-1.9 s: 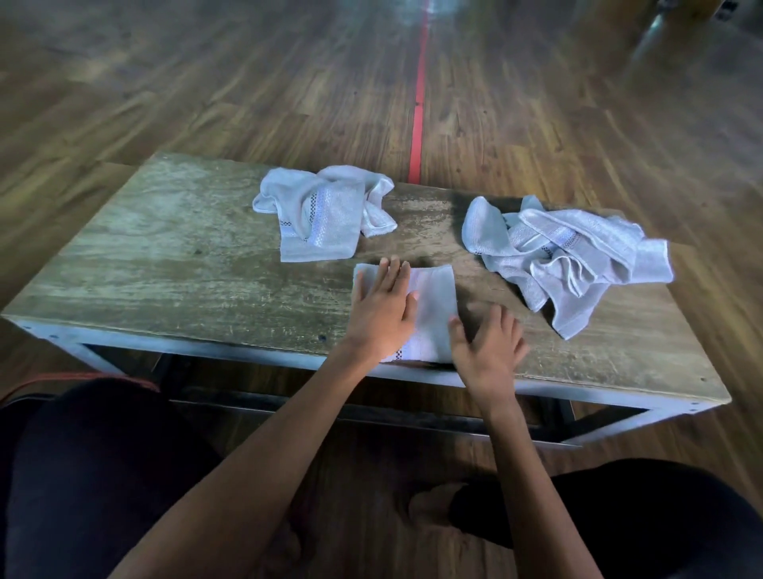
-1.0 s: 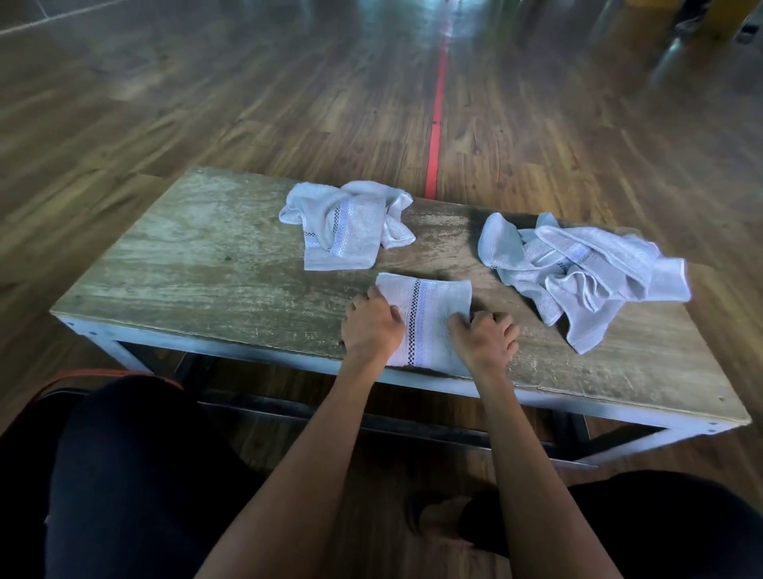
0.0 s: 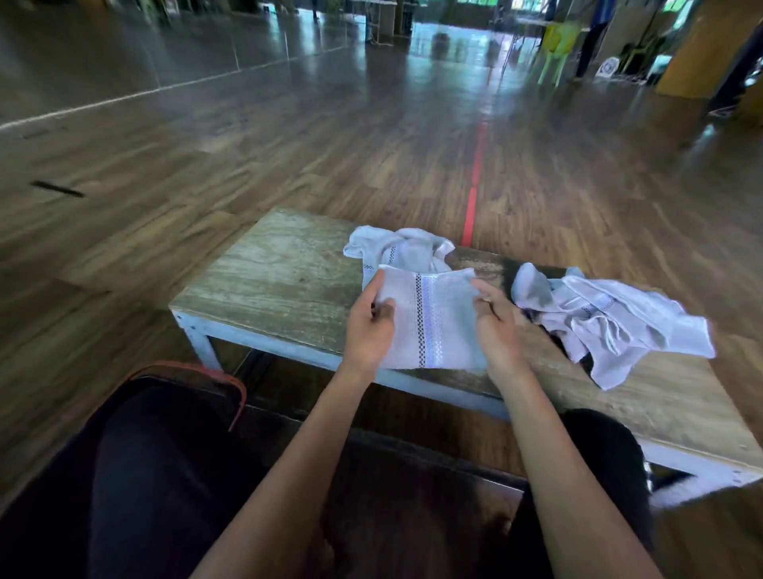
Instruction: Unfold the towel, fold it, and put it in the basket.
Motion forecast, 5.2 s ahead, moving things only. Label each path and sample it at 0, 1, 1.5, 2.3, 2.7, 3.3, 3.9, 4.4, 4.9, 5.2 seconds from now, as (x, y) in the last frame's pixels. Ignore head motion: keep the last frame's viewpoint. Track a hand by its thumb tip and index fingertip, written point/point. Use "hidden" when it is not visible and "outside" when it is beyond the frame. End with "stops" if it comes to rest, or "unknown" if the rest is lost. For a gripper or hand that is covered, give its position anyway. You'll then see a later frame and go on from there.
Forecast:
white towel with checkered stripe: (429, 319) (125, 394) (153, 442) (171, 463) (166, 469) (189, 448) stops
left hand: (389, 302)/(383, 272) (50, 419)/(9, 409) (112, 464)/(83, 465) (140, 489)/(114, 493) (155, 473)/(119, 479) (99, 440)/(86, 443) (144, 296)/(135, 297) (346, 273)/(343, 269) (391, 291)/(390, 287) (396, 303)/(393, 304)
right hand: (478, 302)/(469, 281) (157, 346)/(127, 330) (163, 405)/(148, 400) (182, 428)/(165, 425) (160, 454)/(165, 426) (132, 411)/(136, 400) (188, 284)/(207, 270) (401, 292)/(407, 290) (423, 295)/(422, 299) (422, 297)/(415, 279)

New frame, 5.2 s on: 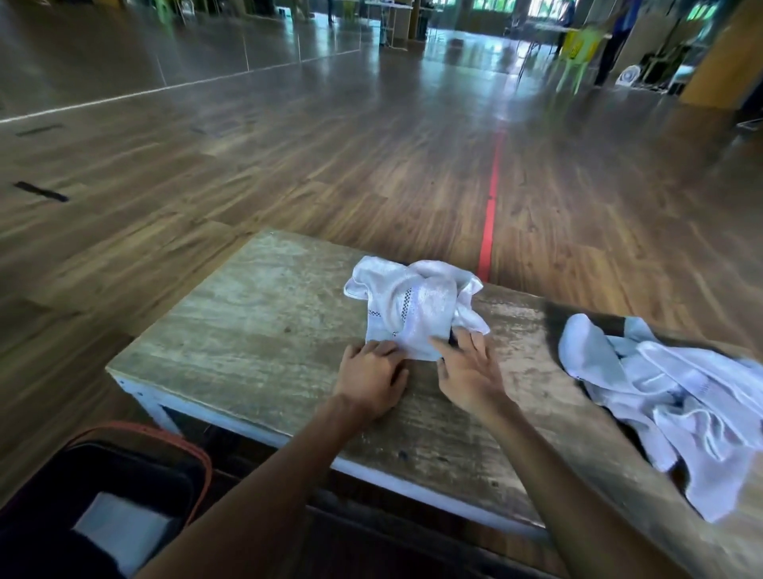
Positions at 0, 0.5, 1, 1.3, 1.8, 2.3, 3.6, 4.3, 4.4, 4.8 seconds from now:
white towel with checkered stripe: (415, 304) (416, 350) (431, 394) (430, 393) (468, 364) (538, 160) (515, 279) (466, 283) (458, 312) (452, 331)
left hand: (406, 371)/(401, 366) (367, 460)/(358, 422) (339, 478)/(346, 471) (344, 462)/(334, 461) (347, 304)/(361, 301) outside outside (372, 134)/(384, 146) (369, 216)/(381, 218) (350, 346)/(360, 343)
right hand: (440, 358)/(430, 331) (426, 454)/(438, 434) (463, 502)/(457, 491) (494, 513)/(506, 512) (620, 375)/(603, 372) outside outside (647, 158)/(619, 162) (612, 233)/(587, 235) (539, 403)/(527, 408)

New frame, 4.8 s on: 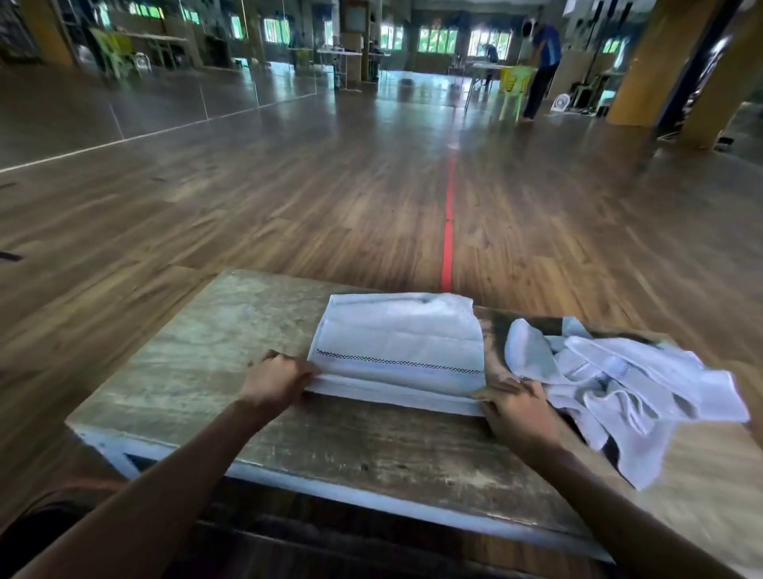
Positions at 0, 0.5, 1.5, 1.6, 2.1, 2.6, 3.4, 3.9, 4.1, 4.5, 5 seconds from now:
white towel with checkered stripe: (401, 346) (406, 390) (408, 399) (408, 402) (405, 409) (411, 426) (436, 302) (483, 229) (489, 302) (442, 428) (428, 406)
left hand: (311, 371)/(320, 368) (301, 449)/(308, 440) (303, 444)/(305, 442) (301, 457)/(307, 451) (296, 477)/(302, 458) (295, 480)/(294, 474) (289, 161)/(293, 158) (271, 81)/(283, 92) (227, 93)/(267, 125) (300, 295)/(302, 289) (337, 341)/(337, 342)
right hand: (485, 403)/(477, 409) (511, 461)/(500, 462) (514, 451)/(502, 449) (517, 460)/(504, 451) (514, 490)/(507, 479) (515, 526)/(516, 511) (618, 188)/(602, 186) outside/(715, 127) outside/(742, 152) (601, 310)/(596, 305) (544, 372)/(533, 369)

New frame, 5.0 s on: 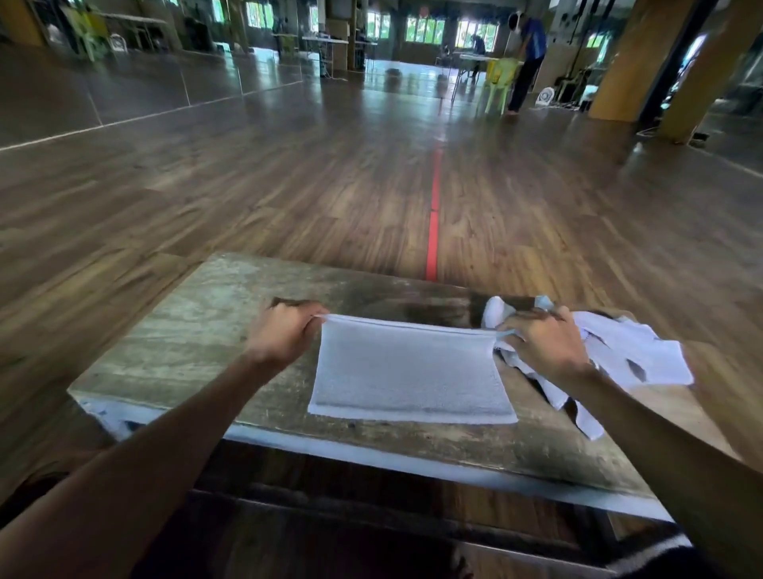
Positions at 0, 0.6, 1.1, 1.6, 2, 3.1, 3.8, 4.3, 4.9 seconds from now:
white towel with checkered stripe: (409, 370) (410, 385) (410, 391) (416, 400) (418, 404) (396, 424) stops
left hand: (325, 311)/(326, 314) (318, 397)/(328, 388) (319, 428)/(323, 414) (320, 428)/(326, 415) (322, 445)/(322, 432) (308, 369)/(311, 373) (373, 369)/(369, 373) (332, 367)/(317, 369) (316, 352)/(313, 356)
right hand: (513, 339)/(503, 337) (509, 410)/(500, 405) (514, 423)/(504, 419) (528, 426)/(518, 421) (506, 477)/(512, 433) (474, 386)/(472, 392) (415, 376)/(414, 375) (457, 376)/(466, 386) (475, 369)/(471, 378)

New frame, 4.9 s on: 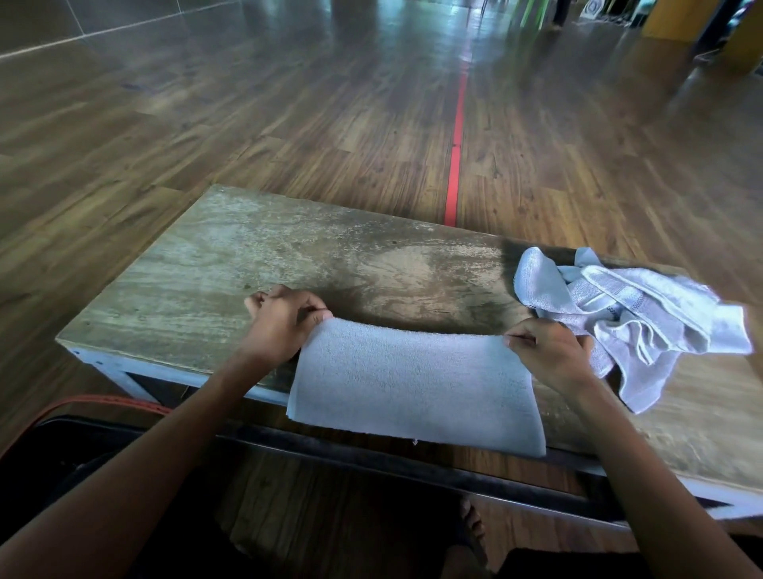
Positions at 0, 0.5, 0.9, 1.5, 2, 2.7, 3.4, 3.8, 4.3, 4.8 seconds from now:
white towel with checkered stripe: (416, 386) (416, 383) (415, 381) (413, 361) (409, 358) (405, 357) (405, 342) (402, 339) (375, 347) (366, 352)
left hand: (329, 308)/(326, 312) (334, 302)/(332, 306) (396, 361)/(385, 339) (370, 322)/(354, 282) (521, 412)/(502, 356) (534, 428)/(527, 420) (483, 360)/(494, 364) (412, 320)/(416, 325) (320, 367)/(312, 364) (309, 362)/(304, 367)
right hand: (509, 332)/(504, 342) (515, 341)/(510, 344) (438, 373)/(455, 330) (469, 347)/(487, 312) (504, 330)/(499, 317) (507, 332)/(509, 327) (511, 283)/(506, 280) (450, 260)/(438, 244) (352, 291)/(353, 297) (337, 300)/(341, 295)

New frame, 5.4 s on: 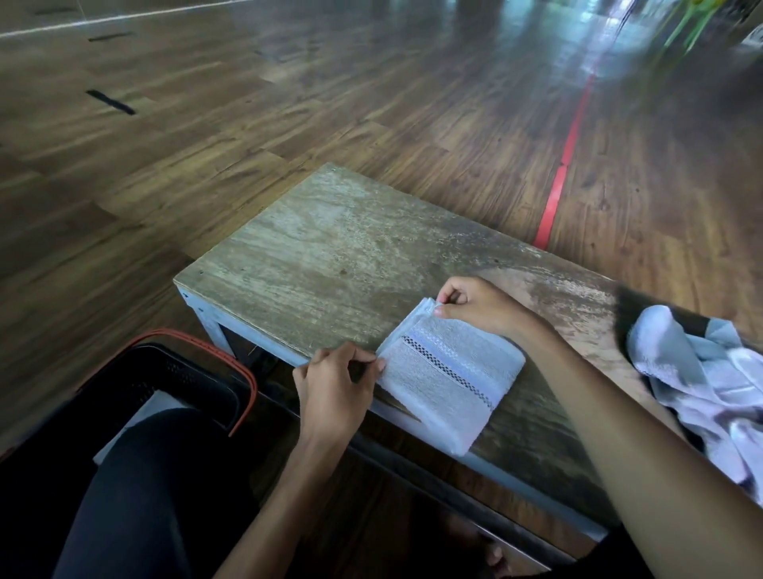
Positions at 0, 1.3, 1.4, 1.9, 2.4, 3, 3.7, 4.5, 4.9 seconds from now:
white towel with checkered stripe: (447, 374) (467, 400) (467, 400) (467, 398) (466, 396) (488, 369) stops
left hand: (382, 357)/(377, 363) (427, 333)/(428, 334) (426, 334)/(428, 335) (431, 334)/(432, 335) (429, 332)/(429, 333) (451, 309)/(444, 315) (408, 314)/(417, 316) (470, 423)/(467, 407) (473, 419)/(464, 412)
right hand: (432, 311)/(438, 308) (519, 362)/(527, 363) (519, 360)/(528, 363) (518, 352)/(508, 350) (504, 352)/(504, 342) (504, 350)/(512, 313) (480, 340)/(487, 305) stops

